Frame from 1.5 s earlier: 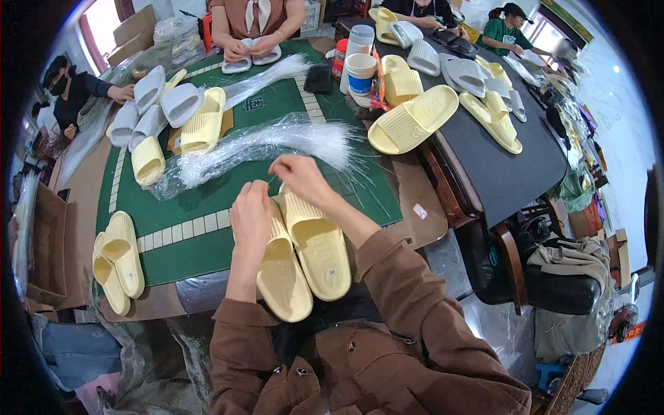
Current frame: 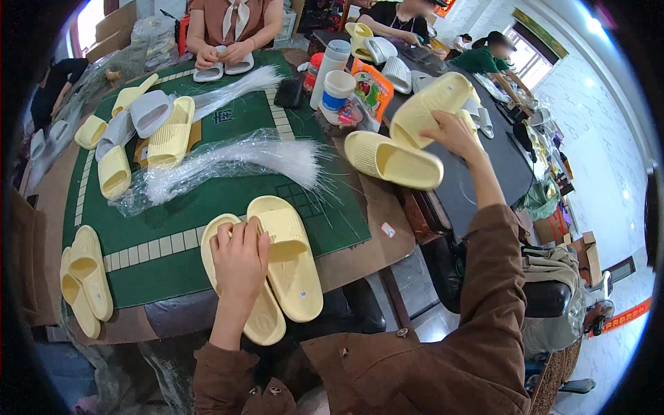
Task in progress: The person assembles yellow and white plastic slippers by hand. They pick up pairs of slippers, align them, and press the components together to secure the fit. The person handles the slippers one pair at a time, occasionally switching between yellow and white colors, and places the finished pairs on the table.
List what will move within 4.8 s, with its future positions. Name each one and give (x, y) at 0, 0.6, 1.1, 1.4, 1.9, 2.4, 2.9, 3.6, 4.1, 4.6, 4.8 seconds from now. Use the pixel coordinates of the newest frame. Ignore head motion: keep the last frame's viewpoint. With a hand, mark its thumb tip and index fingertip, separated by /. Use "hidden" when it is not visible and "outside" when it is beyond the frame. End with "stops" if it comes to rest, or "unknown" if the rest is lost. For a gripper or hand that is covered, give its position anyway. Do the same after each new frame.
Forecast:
yellow slipper: (241, 282) (238, 282) (211, 284) (152, 286) (120, 293) (81, 289) (66, 277) stops
yellow slipper: (285, 256) (290, 258) (260, 264) (192, 267) (146, 260) (103, 259) (82, 254) stops
yellow slipper: (394, 161) (350, 255) (310, 254) (302, 260) (290, 269) (256, 262) (215, 244) (240, 260) stops
yellow slipper: (431, 109) (426, 208) (349, 210) (335, 221) (324, 241) (295, 246) (257, 245) (271, 253) (271, 253) (284, 251) (285, 250)
left hand: (266, 236)/(255, 221) (287, 262)/(277, 231) (241, 270)/(263, 241) (167, 272)/(181, 242) (183, 292)/(165, 265) (119, 292)/(110, 268) (148, 248)/(142, 228) (222, 239)/(222, 221) (238, 206)/(230, 196) (231, 196)/(228, 196) (228, 193)/(226, 193)
right hand: (424, 132)/(434, 122) (438, 203)/(431, 194) (364, 207)/(358, 208) (337, 251)/(336, 226) (307, 266)/(323, 253) (267, 251)/(286, 251) (245, 247)/(241, 241) (250, 264)/(243, 271) (234, 204)/(223, 190) (237, 192)/(242, 192) (240, 187)/(243, 189)

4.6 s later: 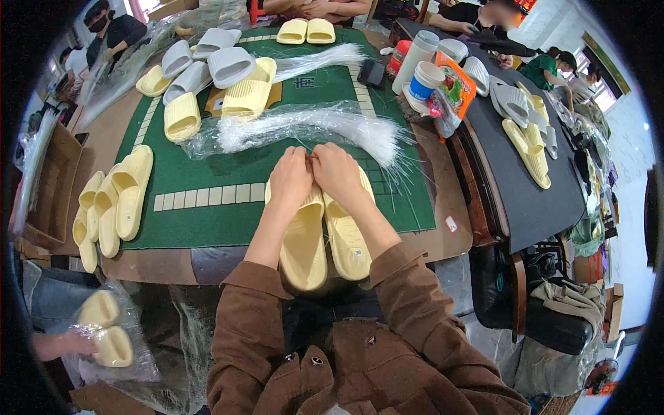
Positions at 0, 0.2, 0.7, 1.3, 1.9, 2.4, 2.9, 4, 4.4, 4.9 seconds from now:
yellow slipper: (301, 226) (304, 225) (303, 228) (304, 228) (326, 231) (325, 228) (327, 227) (332, 214) (303, 221) (208, 248)
yellow slipper: (349, 223) (350, 222) (350, 221) (345, 219) (352, 217) (352, 217) (352, 217) (352, 217) (346, 217) (260, 236)
yellow slipper: (527, 153) (527, 153) (527, 153) (527, 153) (527, 153) (524, 149) (515, 158) (515, 179) (514, 176) (524, 183)
yellow slipper: hidden hidden hidden hidden (547, 145) (547, 145) (547, 145) (531, 170) (526, 163) (544, 165)
left hand: (307, 159)/(303, 159) (304, 155)/(302, 155) (302, 155)/(303, 155) (300, 158)/(303, 159) (301, 157)/(303, 156) (298, 162)/(300, 161) (300, 163)/(302, 164) (321, 248)/(319, 220) (338, 251)/(329, 222) (243, 246)/(238, 232)
right hand: (314, 156)/(317, 158) (317, 152)/(320, 154) (320, 150)/(316, 149) (334, 141)/(327, 140) (357, 153)/(348, 142) (544, 169)/(539, 163) (534, 184)/(526, 185) (551, 188)/(548, 184) (544, 181)/(540, 176) (555, 197)/(549, 188)

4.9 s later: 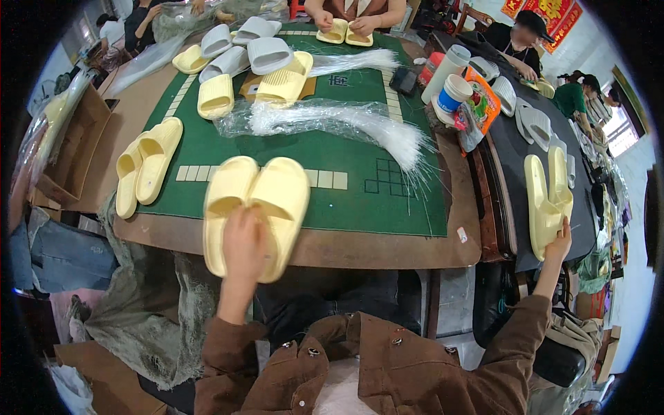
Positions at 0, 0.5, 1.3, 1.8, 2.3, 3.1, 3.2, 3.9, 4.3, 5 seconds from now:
yellow slipper: (228, 215) (166, 170) (152, 171) stops
yellow slipper: (278, 216) (203, 166) (181, 169) stops
yellow slipper: (539, 207) (365, 181) (304, 201) (314, 214) (313, 211) (313, 211) (313, 211) (310, 211) stops
yellow slipper: (560, 192) (409, 236) (361, 214) (361, 207) (362, 203) (362, 203) (362, 203) (361, 205) (360, 218) (361, 218)
thin clear plastic tie: hidden hidden hidden hidden (320, 227) (329, 321) (333, 310) hidden hidden hidden
left hand: (260, 225)/(257, 211) (192, 168)/(186, 160) (254, 189)/(247, 165) (306, 237)/(293, 203) (311, 231)/(318, 227) (314, 237)/(321, 230) (326, 234)/(325, 220) (361, 224)/(331, 196) (345, 219)/(327, 209) (346, 209)/(328, 204)
right hand: (567, 226)/(563, 216) (444, 162)/(434, 176) (394, 199)/(389, 187) (378, 191)/(374, 173) (331, 243)/(324, 206) (378, 247)/(367, 234) (364, 239)/(352, 227) (354, 214)/(351, 196) (352, 224)/(347, 206) (340, 150)/(343, 147)

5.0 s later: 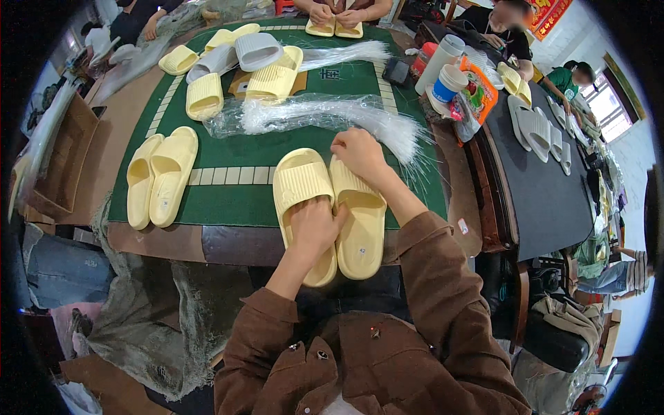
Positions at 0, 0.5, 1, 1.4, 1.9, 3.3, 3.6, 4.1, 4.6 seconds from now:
yellow slipper: (306, 215) (306, 214) (306, 210) (306, 217) (307, 217) (307, 222) (311, 224) (313, 224) (325, 214)
pale grey slipper: (520, 123) (520, 123) (520, 123) (520, 123) (520, 123) (520, 123) (527, 133) (538, 161) (527, 178)
pale grey slipper: (535, 132) (535, 132) (535, 132) (535, 132) (535, 132) (535, 132) (547, 138) (555, 174) (539, 205)
left hand: (344, 206)/(325, 202) (345, 207)/(324, 199) (338, 216)/(326, 206) (316, 147)/(313, 147) (315, 146)/(317, 147) (316, 153)/(317, 152) (317, 156)/(319, 155) (319, 154)/(320, 155) (332, 222)/(338, 208)
right hand: (334, 145)/(336, 143) (316, 154)/(314, 153) (324, 141)/(322, 144) (331, 134)/(328, 135) (330, 137)/(323, 134) (542, 146)/(536, 146) (545, 154)/(535, 164) (546, 196)/(538, 197) (534, 261)/(524, 260)

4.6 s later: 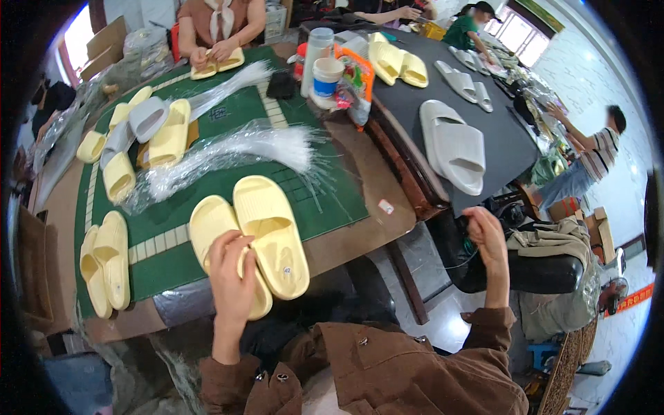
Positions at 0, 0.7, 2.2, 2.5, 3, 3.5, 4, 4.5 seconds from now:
yellow slipper: (228, 254) (199, 265) (89, 279) stops
yellow slipper: (271, 236) (253, 245) (108, 259) stops
pale grey slipper: (438, 135) (440, 135) (234, 226) (210, 256) (227, 272) (245, 258) (226, 258) (226, 258)
pale grey slipper: (461, 156) (462, 146) (271, 271) (306, 279) (274, 255) (270, 245) stops
thin clear plastic tie: hidden hidden hidden hidden hidden hidden (397, 256) (341, 288)
left hand: (249, 255)/(249, 241) (244, 267)/(233, 243) (235, 206)/(213, 184) (209, 238)/(197, 206) (235, 260)/(227, 224) (250, 239)/(230, 213) (318, 268)/(322, 247) (287, 324)/(282, 312)
right hand: (477, 211)/(465, 214) (474, 155)/(484, 141) (321, 271)/(311, 256) (355, 234)/(341, 228) (258, 191)/(254, 183) (286, 143)/(262, 125) (350, 255)/(324, 267) (394, 211)/(393, 199)

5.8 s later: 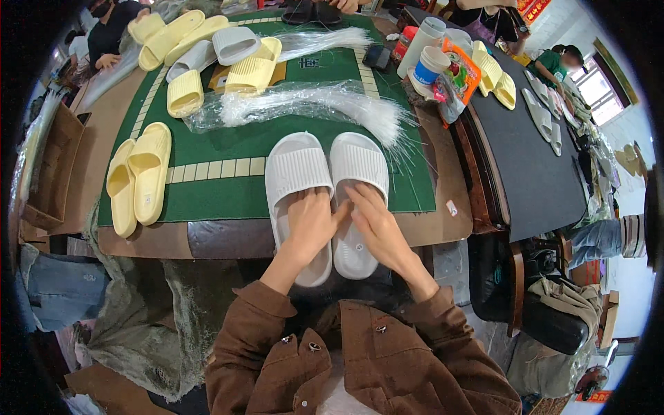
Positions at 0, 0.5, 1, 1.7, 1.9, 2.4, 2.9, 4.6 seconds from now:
pale grey slipper: (300, 206) (299, 207) (300, 206) (299, 208) (300, 210) (298, 226) stops
pale grey slipper: (359, 203) (360, 203) (349, 211) (349, 211) (349, 211) (349, 211) (349, 211) (357, 219)
thin clear plastic tie: hidden hidden (395, 154) (379, 136) (382, 143) hidden hidden (317, 130)
left hand: (347, 204)/(322, 193) (351, 209)/(320, 188) (347, 208)/(321, 189) (347, 205)/(323, 189) (344, 208)/(323, 197) (346, 227)/(321, 221) (342, 215)/(318, 209) (310, 133)/(311, 133)
right hand: (355, 214)/(352, 190) (359, 226)/(357, 202) (396, 147)/(397, 149) (379, 135)/(377, 129) (381, 144)/(383, 133) (329, 141)/(325, 138) (321, 130)/(320, 132) (324, 136)/(324, 131)

